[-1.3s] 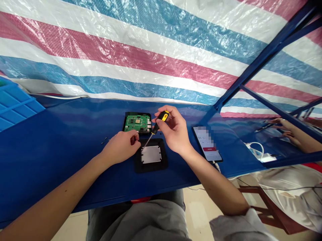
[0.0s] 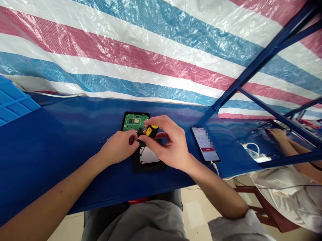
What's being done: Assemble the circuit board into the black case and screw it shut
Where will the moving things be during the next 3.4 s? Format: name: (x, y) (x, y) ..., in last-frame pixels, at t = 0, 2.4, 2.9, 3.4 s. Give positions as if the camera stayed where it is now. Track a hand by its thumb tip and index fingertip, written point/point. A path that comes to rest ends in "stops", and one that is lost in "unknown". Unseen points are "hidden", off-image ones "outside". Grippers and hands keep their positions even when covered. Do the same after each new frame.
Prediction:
black and yellow screwdriver: (149, 132) (143, 137) stops
right hand: (144, 138)/(143, 128) (145, 137)/(127, 125) (141, 139)/(130, 126) (142, 136)/(127, 125)

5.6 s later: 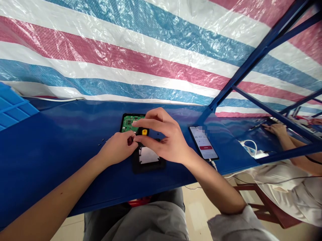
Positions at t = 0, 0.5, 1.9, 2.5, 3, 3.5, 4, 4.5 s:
black and yellow screwdriver: (143, 135) (143, 132) (148, 128) (147, 128) (149, 127) (147, 127) (145, 129) (144, 128)
left hand: (135, 142)/(134, 144) (135, 142)/(133, 146) (132, 145)/(134, 141) (131, 148)/(134, 142) (126, 147)/(127, 141) stops
right hand: (137, 137)/(131, 127) (145, 130)/(131, 123) (148, 130)/(141, 117) (147, 132)/(139, 113) (148, 130)/(141, 116) (146, 131)/(141, 114) (144, 134)/(134, 118) (143, 134)/(135, 114)

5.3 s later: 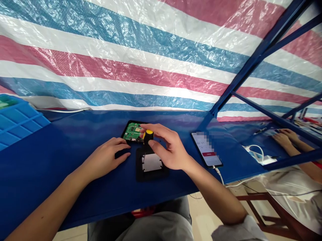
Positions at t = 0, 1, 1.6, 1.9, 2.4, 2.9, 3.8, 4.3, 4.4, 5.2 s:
black and yellow screwdriver: (148, 139) (151, 137) (150, 138) (150, 138) (152, 138) (155, 135) (160, 136) (164, 142) (165, 142) (177, 147)
left hand: (131, 153)/(131, 148) (136, 152)/(130, 148) (136, 151)/(131, 147) (136, 151)/(131, 147) (136, 152)/(131, 147) (137, 152)/(131, 147) (137, 152)/(131, 148) (137, 153)/(133, 147) (137, 153)/(134, 147) (157, 173)/(157, 152)
right hand: (149, 141)/(139, 129) (152, 138)/(141, 126) (151, 139)/(140, 125) (151, 140)/(141, 127) (145, 145)/(147, 134) (147, 141)/(150, 132) (154, 130)/(162, 132) (157, 138)/(166, 139) (158, 139)/(166, 140) (174, 147)/(178, 147)

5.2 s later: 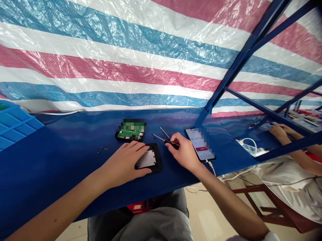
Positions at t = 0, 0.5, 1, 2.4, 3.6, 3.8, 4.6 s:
black and yellow screwdriver: (169, 143) (156, 136) stops
left hand: (151, 169)/(151, 149) (153, 170)/(153, 151) (153, 166)/(155, 153) (150, 169)/(154, 157) (149, 170)/(153, 151) (148, 169)/(152, 154) (152, 168)/(155, 161)
right hand: (167, 143)/(171, 144) (157, 175)/(153, 146) (156, 177)/(150, 147) (153, 179)/(145, 143) (153, 180)/(147, 145) (153, 179)/(147, 147) (152, 183)/(147, 150)

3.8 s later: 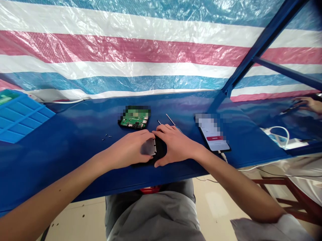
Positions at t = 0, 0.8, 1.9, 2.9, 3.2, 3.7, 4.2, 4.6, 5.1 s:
left hand: (151, 157)/(155, 142) (154, 158)/(158, 149) (152, 158)/(154, 149) (142, 164)/(146, 145) (147, 160)/(147, 146) (148, 159)/(147, 145) (140, 163)/(139, 143) (143, 169)/(140, 138) (142, 170)/(144, 137)
right hand: (156, 168)/(150, 135) (155, 172)/(151, 138) (155, 171)/(151, 137) (154, 172)/(152, 135) (154, 171)/(152, 135) (154, 171)/(151, 134) (155, 173)/(151, 133) (152, 163)/(151, 145) (151, 159)/(147, 145)

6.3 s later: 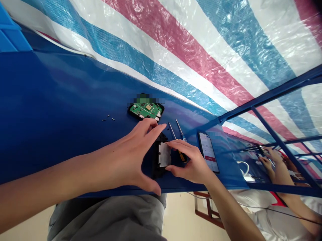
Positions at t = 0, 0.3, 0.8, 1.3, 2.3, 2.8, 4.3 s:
black case lid with silver plate: (163, 155) (163, 156) (159, 158) (162, 158) (162, 158) (161, 152) (158, 149)
left hand: (163, 189)/(166, 125) (167, 195)/(171, 126) (166, 190)/(173, 122) (159, 182)/(177, 129) (157, 183)/(173, 132) (151, 175)/(160, 129) (155, 156)/(156, 143)
right hand: (166, 169)/(164, 146) (164, 171)/(165, 149) (161, 174)/(163, 148) (164, 174)/(161, 148) (167, 173)/(160, 151) (166, 164)/(162, 144) (180, 156)/(179, 147)

